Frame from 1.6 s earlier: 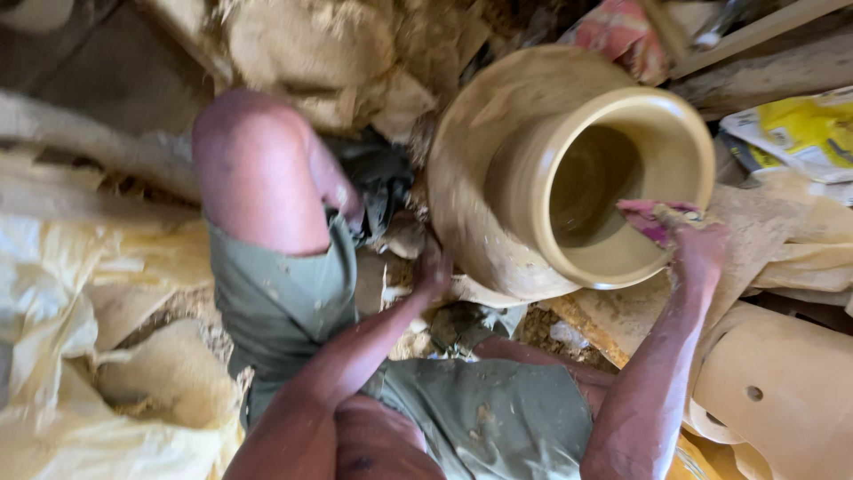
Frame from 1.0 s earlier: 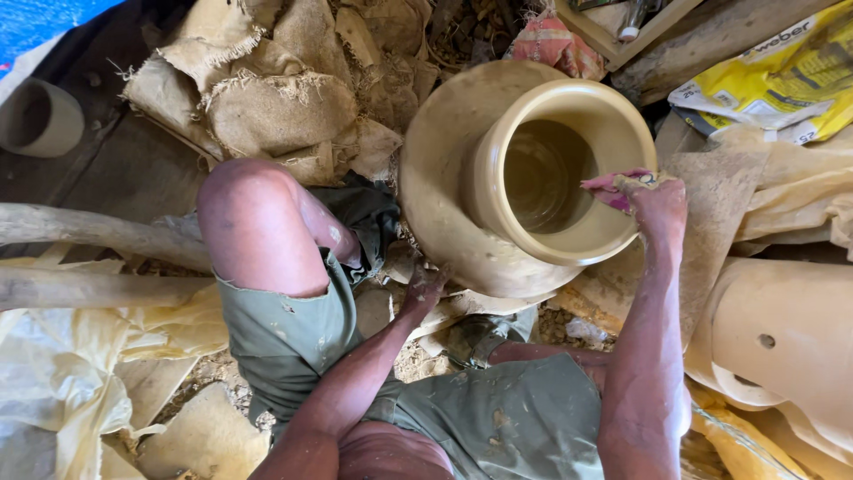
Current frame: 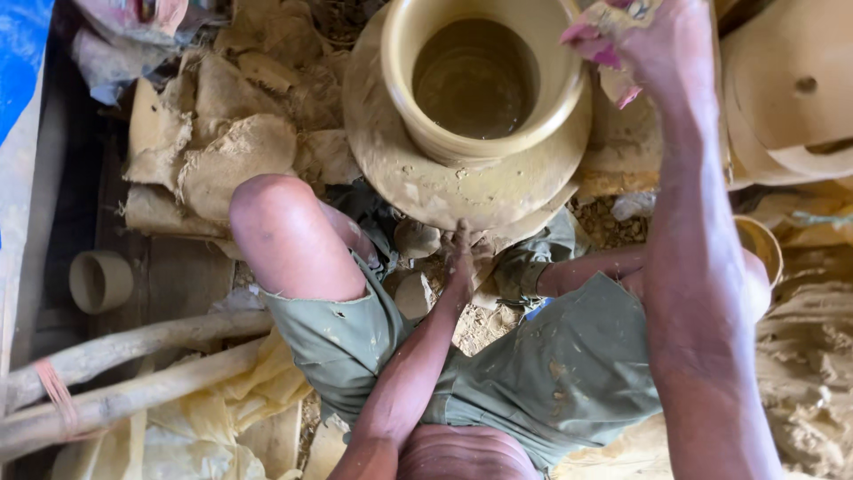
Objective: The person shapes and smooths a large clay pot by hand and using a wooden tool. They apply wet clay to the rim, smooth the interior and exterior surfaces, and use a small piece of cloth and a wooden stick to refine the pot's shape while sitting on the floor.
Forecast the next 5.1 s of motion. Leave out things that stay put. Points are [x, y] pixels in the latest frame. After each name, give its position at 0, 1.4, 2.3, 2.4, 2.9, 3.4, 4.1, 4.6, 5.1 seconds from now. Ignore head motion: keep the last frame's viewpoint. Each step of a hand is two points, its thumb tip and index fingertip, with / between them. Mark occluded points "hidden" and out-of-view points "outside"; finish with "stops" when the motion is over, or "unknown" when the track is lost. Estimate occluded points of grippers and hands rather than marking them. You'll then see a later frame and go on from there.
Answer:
large wet clay pot: [480, 67] [483, 78] [483, 78] [483, 78] [483, 78] [483, 78] [483, 78] [464, 100] [462, 100]
small pink cloth: [602, 47] [811, 348] [741, 320] stops
round clay-covered anvil stone: [417, 240] [417, 240] [420, 254] [425, 257] [449, 280] [460, 258] [461, 88] [435, 139] [426, 136]
flat wooden paddle: [526, 227] [526, 227] [526, 227] [512, 240] [518, 228] [561, 241] [548, 202] [501, 191] [515, 178]
left hand: [461, 220]/[449, 233] [460, 247]/[446, 225] [445, 266]/[439, 232] [456, 268]/[443, 229] [478, 246]/[468, 233] [458, 219]/[479, 212] [576, 25]/[553, 36] [549, 106]/[538, 105] [521, 114]/[514, 124]
right hand: [601, 24]/[592, 25] [799, 360]/[831, 362] [481, 268]/[486, 274] [480, 267]/[483, 273] [484, 250]/[479, 254] [526, 278]/[538, 265] [541, 230]/[566, 215] [526, 254]/[553, 225] [553, 249]/[578, 203]

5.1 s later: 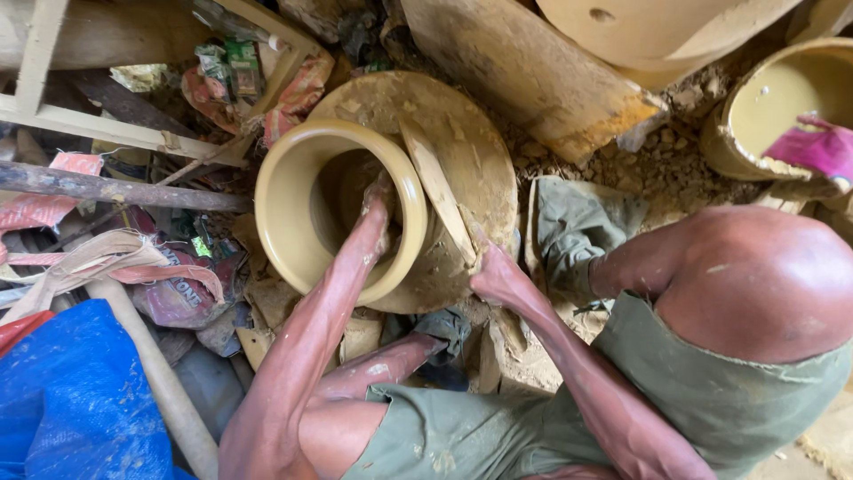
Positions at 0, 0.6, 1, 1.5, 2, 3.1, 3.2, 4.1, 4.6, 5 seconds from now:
large wet clay pot: [343, 211] [341, 203] [339, 209] [334, 218] [334, 207] [326, 208] [330, 211] [331, 222] [321, 212] [329, 219]
round clay-covered anvil stone: [384, 207] [382, 202] [384, 210] [363, 207] [377, 200] [368, 195] [374, 199] [367, 210] [363, 195] [373, 210]
flat wooden paddle: [443, 207] [448, 221] [441, 226] [465, 220] [438, 217] [425, 207] [429, 219] [472, 203] [417, 204] [434, 228]
left hand: [383, 180]/[395, 178] [377, 185]/[388, 178] [385, 191]/[395, 184] [362, 188]/[373, 182] [371, 187]/[382, 179] [372, 187]/[379, 178] [375, 189]/[383, 180] [371, 193]/[379, 187] stops
right hand: [484, 286]/[476, 217] [465, 296]/[472, 263] [465, 292]/[460, 267] [474, 295]/[472, 252] [467, 288]/[475, 250] [436, 288]/[453, 228] [432, 290]/[454, 223] [454, 284]/[449, 270] [437, 279]/[445, 221] [456, 302]/[457, 238]

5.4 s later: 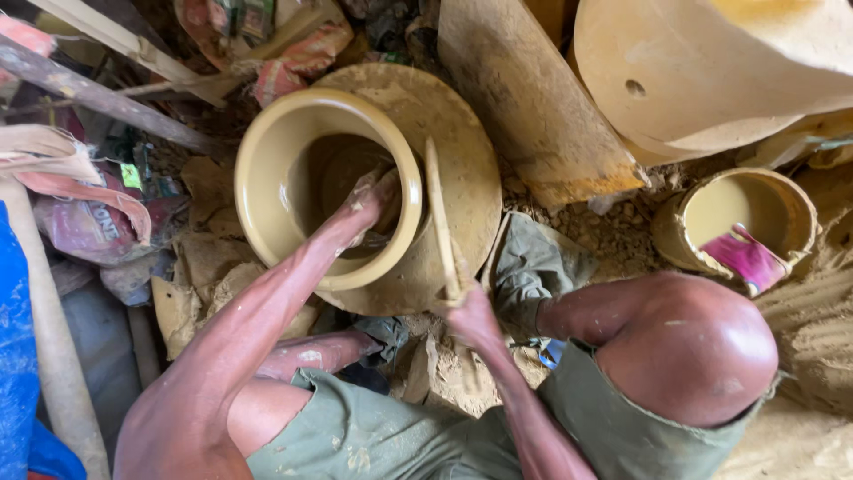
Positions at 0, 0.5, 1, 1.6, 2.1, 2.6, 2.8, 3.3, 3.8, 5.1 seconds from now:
flat wooden paddle: [441, 233] [487, 200] [435, 227] [471, 219] [438, 230] [461, 239] [443, 241] [465, 236] [443, 240] [467, 234]
right hand: [446, 309]/[454, 254] [456, 284]/[470, 252] [442, 304]/[456, 252] [454, 301]/[461, 273] [457, 298]/[461, 263] [443, 312]/[457, 276] [450, 301]/[458, 267] [464, 302]/[468, 269] [459, 311]/[468, 251] [465, 297]/[473, 250]

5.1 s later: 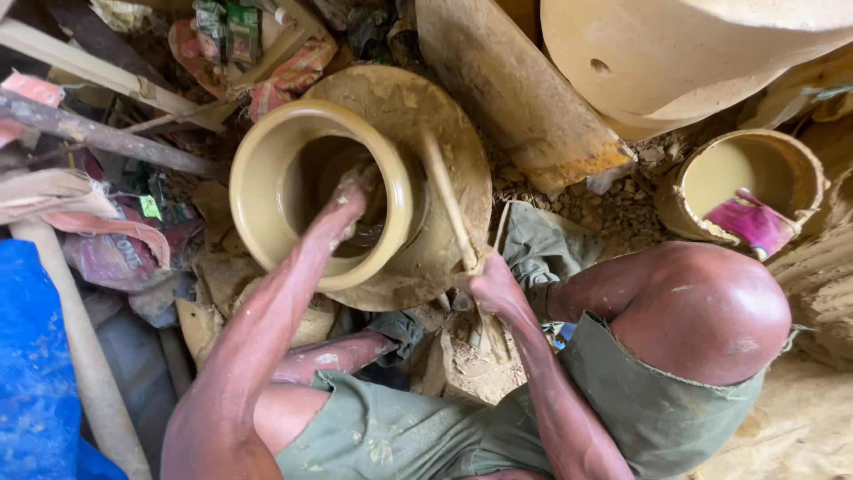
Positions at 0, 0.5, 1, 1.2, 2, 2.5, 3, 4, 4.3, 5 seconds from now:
large wet clay pot: [327, 195] [337, 168] stops
round clay-covered anvil stone: [364, 189] [271, 263] [390, 340] [401, 327] hidden hidden hidden [356, 362] [356, 362] hidden
flat wooden paddle: [453, 220] [493, 219] [552, 202] stops
lump of wet clay: hidden hidden hidden hidden hidden outside outside outside [335, 419] [352, 368]
left hand: [356, 169]/[366, 162] [218, 260]/[260, 227] [426, 308]/[420, 294] [431, 304]/[414, 294] [473, 306]/[464, 289] [495, 300]/[486, 282] [512, 288]/[505, 269] outside [323, 472]/[329, 377] [343, 362]/[354, 327]
right hand: [458, 283]/[464, 236] [477, 261]/[473, 253] [444, 265]/[464, 229] [458, 314]/[467, 256] outside outside outside outside/[501, 473] [370, 432]/[361, 394] [358, 394]/[346, 360]

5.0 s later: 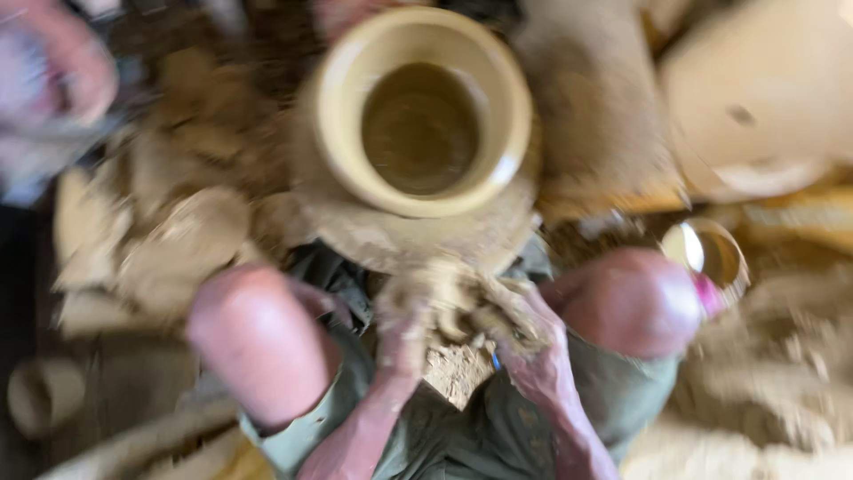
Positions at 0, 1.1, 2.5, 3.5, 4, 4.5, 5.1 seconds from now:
lump of wet clay: [453, 300] [519, 287] [452, 316] [355, 224] [378, 209] [354, 193] [350, 226]
left hand: [426, 297]/[431, 272] [494, 269]/[514, 262] [453, 361]/[417, 214] [368, 261]/[350, 214] [352, 292]/[341, 250] [361, 199]/[389, 174] [273, 221]/[338, 169]
right hand: [486, 316]/[490, 278] [741, 373]/[746, 376] [472, 336]/[457, 250] [386, 329]/[455, 194] [416, 287]/[428, 224] [405, 292]/[402, 225] [383, 312]/[394, 217]

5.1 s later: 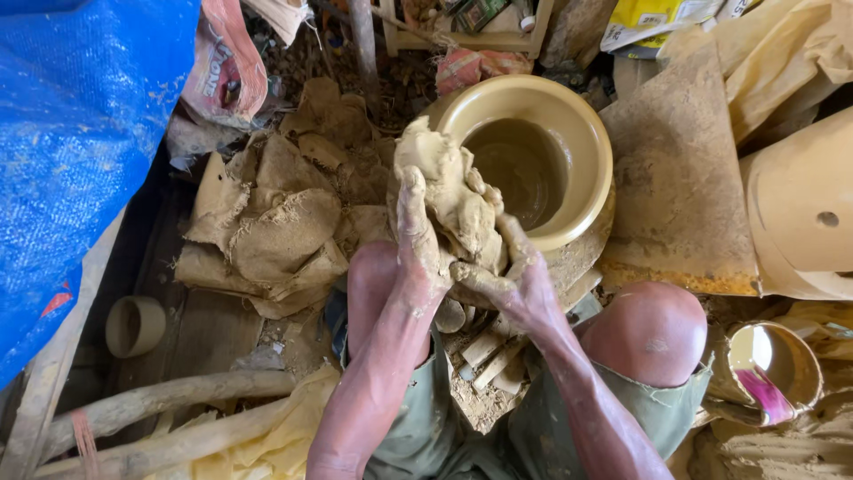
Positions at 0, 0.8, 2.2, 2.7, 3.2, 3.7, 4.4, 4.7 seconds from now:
large wet clay pot: [524, 163] [524, 163] [524, 163] [524, 163] [524, 163] [524, 163] [507, 169] [501, 164]
round potter's wheel: [507, 200] [507, 200] [507, 200] [507, 200] [507, 200] [507, 200] [485, 199] [483, 199]
lump of wet clay: [450, 197] [489, 226] [486, 247] [477, 268] [505, 290] [661, 99] [575, 123] [553, 130]
left hand: [403, 170]/[453, 154] [465, 212]/[492, 170] [477, 274]/[477, 189] [484, 246]/[480, 217] [531, 282]/[516, 235] [546, 208]/[514, 138] [512, 200]/[517, 194] [514, 202]/[518, 198]
right hand: [454, 273]/[483, 205] [470, 291]/[478, 243] [486, 309]/[504, 261] [472, 335]/[494, 271] [503, 321]/[493, 281] [742, 76]/[706, 51] [566, 102]/[588, 76] [546, 118]/[572, 87]

